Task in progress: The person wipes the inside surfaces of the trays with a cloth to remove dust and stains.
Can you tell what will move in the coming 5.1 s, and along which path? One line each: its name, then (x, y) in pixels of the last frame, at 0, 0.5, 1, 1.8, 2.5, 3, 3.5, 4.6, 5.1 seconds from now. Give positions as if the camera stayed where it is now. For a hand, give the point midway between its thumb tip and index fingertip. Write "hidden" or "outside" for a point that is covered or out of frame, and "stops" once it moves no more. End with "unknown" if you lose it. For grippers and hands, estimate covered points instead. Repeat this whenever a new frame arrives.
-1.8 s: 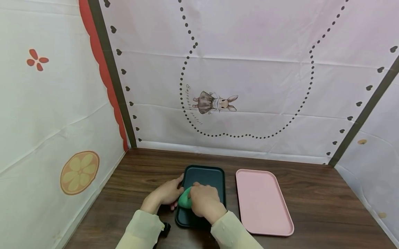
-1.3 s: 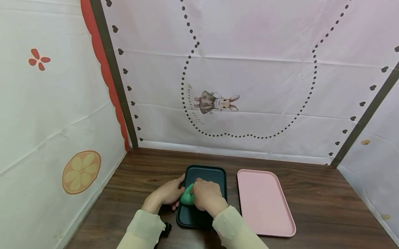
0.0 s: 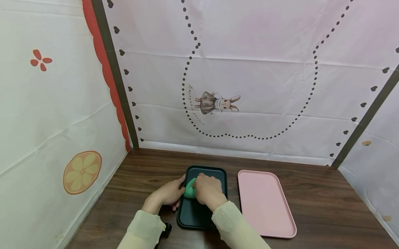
green cleaning cloth: (191, 190) (191, 187) (192, 184) (191, 179) (191, 177) (191, 175) (192, 176) (203, 177) (205, 177)
right hand: (188, 189) (188, 186) (187, 183) (188, 183) (189, 179) (189, 178) (191, 178) (201, 178) (202, 176)

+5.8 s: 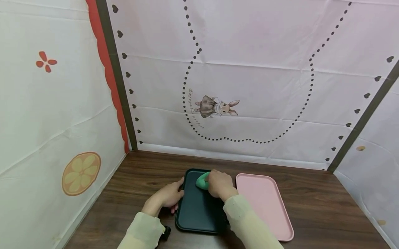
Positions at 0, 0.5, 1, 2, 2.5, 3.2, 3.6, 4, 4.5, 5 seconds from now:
green cleaning cloth: (203, 181) (201, 185) (200, 189) (198, 197) (197, 200) (198, 203) (199, 208) (201, 210) (205, 213) (209, 213)
right hand: (200, 182) (198, 186) (197, 189) (194, 199) (194, 203) (196, 206) (197, 209) (199, 211) (204, 214) (209, 214)

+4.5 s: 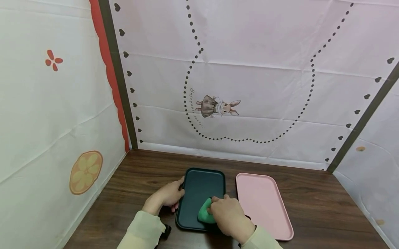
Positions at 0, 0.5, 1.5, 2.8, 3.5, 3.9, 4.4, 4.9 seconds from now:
green cleaning cloth: (206, 212) (210, 212) (211, 199) (212, 193) (212, 191) (212, 190) (212, 188) (212, 185)
right hand: (205, 213) (209, 213) (211, 200) (211, 194) (211, 192) (211, 190) (210, 188) (209, 186)

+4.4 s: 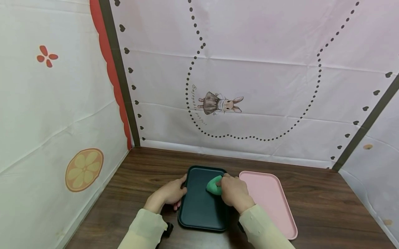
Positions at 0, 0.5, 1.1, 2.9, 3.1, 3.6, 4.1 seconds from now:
green cleaning cloth: (214, 186) (214, 184) (214, 181) (211, 177) (210, 177) (209, 177) (207, 176)
right hand: (213, 187) (212, 184) (212, 182) (209, 181) (208, 182) (206, 182) (204, 181)

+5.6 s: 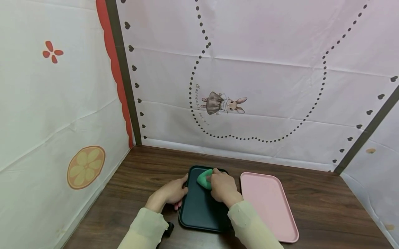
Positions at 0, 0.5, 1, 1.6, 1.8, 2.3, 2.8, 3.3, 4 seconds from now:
green cleaning cloth: (205, 180) (204, 182) (203, 186) (202, 189) (202, 190) (201, 192) (199, 195) (198, 198) (198, 201)
right hand: (201, 182) (200, 185) (200, 189) (199, 192) (198, 193) (198, 195) (197, 199) (196, 202) (195, 205)

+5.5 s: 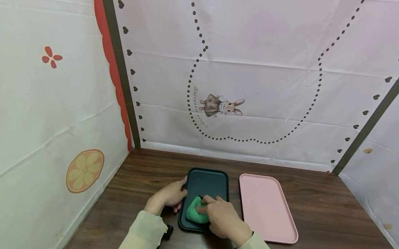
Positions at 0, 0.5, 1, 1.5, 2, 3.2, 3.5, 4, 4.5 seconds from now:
green cleaning cloth: (196, 211) (196, 212) (196, 211) (196, 206) (202, 203) (240, 197) (251, 197) (260, 200) (266, 202)
left hand: (181, 183) (181, 182) (181, 182) (181, 183) (179, 180) (215, 185) (224, 190) (232, 193) (234, 197)
right hand: (195, 215) (195, 214) (195, 212) (196, 208) (203, 203) (240, 197) (249, 198) (258, 201) (264, 204)

